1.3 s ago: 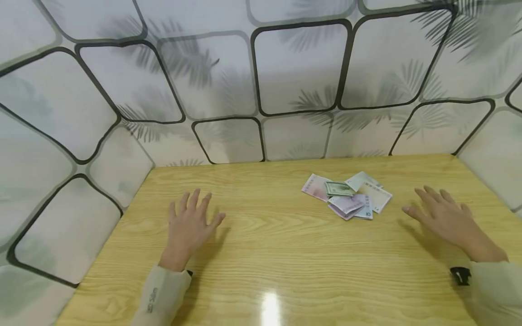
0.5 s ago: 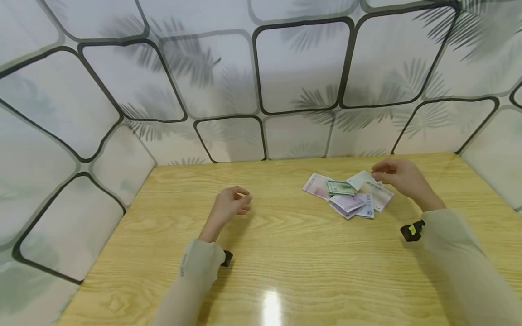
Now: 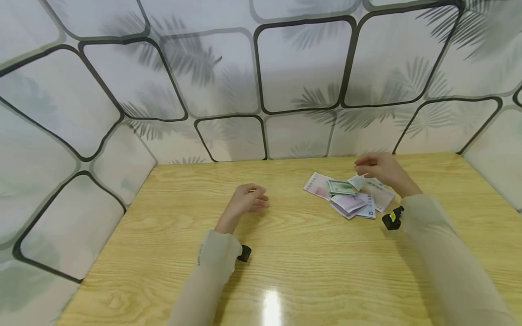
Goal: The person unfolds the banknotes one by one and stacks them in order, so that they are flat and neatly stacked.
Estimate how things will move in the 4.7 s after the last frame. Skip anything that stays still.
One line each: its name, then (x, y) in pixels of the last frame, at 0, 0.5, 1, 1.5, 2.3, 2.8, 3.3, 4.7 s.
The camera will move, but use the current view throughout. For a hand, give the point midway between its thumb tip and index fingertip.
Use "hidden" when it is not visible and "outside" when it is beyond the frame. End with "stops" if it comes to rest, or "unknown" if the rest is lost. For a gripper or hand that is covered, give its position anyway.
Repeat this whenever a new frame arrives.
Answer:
pink 100 banknote: (317, 187) (317, 187) (317, 187) (317, 187) (319, 185) (316, 182) (310, 174) (296, 170)
left hand: (265, 190) (280, 186) (295, 184) (302, 185) (308, 183) (305, 183) (299, 180) (276, 171)
right hand: (354, 166) (340, 163) (334, 165) (329, 167) (324, 171) (323, 172) (314, 167) (318, 164)

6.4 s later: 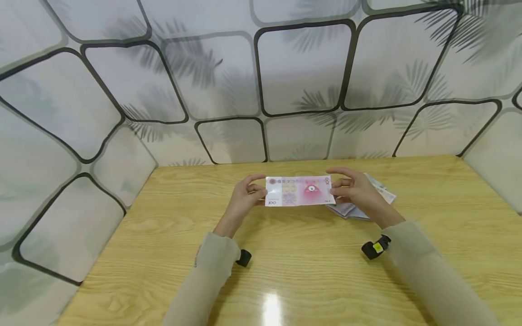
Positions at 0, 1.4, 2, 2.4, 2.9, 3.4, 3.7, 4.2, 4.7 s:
pink 100 banknote: (299, 191) (305, 214) (305, 223) (305, 228) (305, 236) (305, 241) (302, 246) (301, 246) (305, 245)
left hand: (266, 183) (269, 205) (269, 212) (270, 216) (270, 223) (270, 226) (271, 229) (267, 228) (272, 218)
right hand: (327, 180) (335, 205) (337, 215) (337, 220) (336, 227) (335, 230) (332, 231) (334, 229) (373, 202)

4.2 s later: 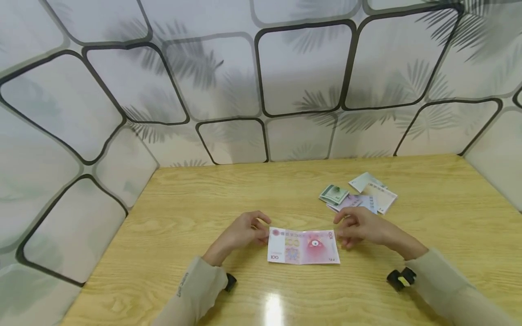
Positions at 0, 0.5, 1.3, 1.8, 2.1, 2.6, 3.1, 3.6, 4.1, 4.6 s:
left hand: (269, 228) (274, 218) (291, 197) (301, 191) (309, 187) (320, 183) (331, 179) (338, 173) (341, 174) (344, 171)
right hand: (336, 229) (375, 202) (394, 186) (396, 180) (398, 180) (397, 179) (394, 179) (391, 178) stops

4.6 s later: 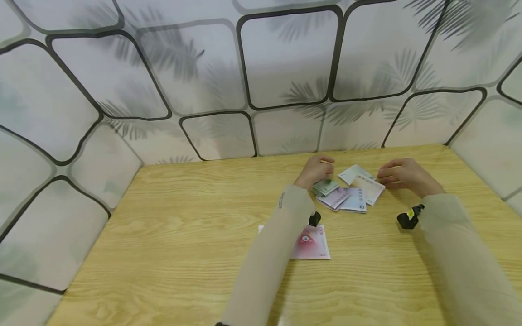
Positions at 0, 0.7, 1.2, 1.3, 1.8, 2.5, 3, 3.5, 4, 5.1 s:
pale green 50 banknote: (354, 174) (354, 173) (355, 170) (356, 168) (359, 157) (356, 152) (351, 160) (343, 172) (334, 166) (327, 181)
left hand: (333, 165) (340, 169) (340, 166) (340, 166) (343, 154) (341, 149) (337, 158) (331, 165) (321, 163) (316, 176)
right hand: (378, 172) (373, 172) (373, 168) (374, 166) (374, 155) (372, 148) (365, 155) (354, 164) (343, 171) (337, 182)

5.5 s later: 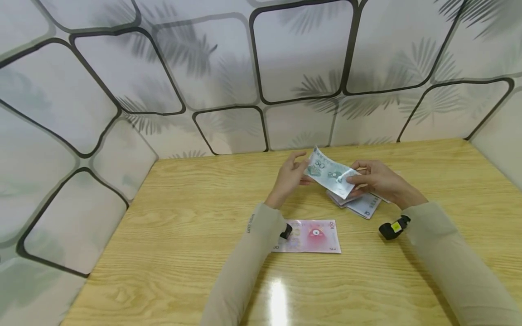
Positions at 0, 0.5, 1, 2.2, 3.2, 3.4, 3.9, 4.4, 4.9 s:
pale green 50 banknote: (331, 173) (329, 174) (327, 174) (321, 178) (315, 188) (314, 190) (313, 197) (311, 204) (310, 211)
left hand: (308, 156) (301, 162) (297, 169) (289, 177) (281, 186) (280, 189) (279, 194) (277, 200) (276, 206)
right hand: (346, 178) (347, 174) (350, 171) (350, 173) (344, 182) (343, 184) (343, 189) (341, 198) (341, 206)

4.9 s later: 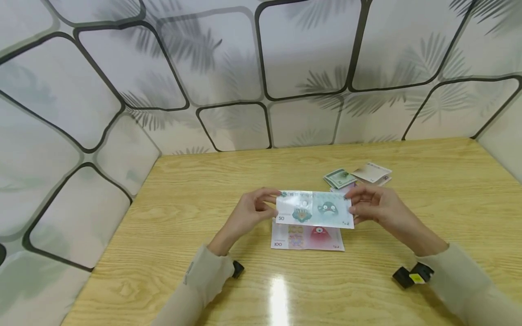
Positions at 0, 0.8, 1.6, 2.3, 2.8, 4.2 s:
pale green 50 banknote: (314, 209) (311, 220) (308, 232) stops
left hand: (280, 203) (277, 213) (278, 228) (278, 233) (278, 234) (281, 202)
right hand: (346, 204) (342, 216) (338, 225) (338, 221) (336, 219) (379, 186)

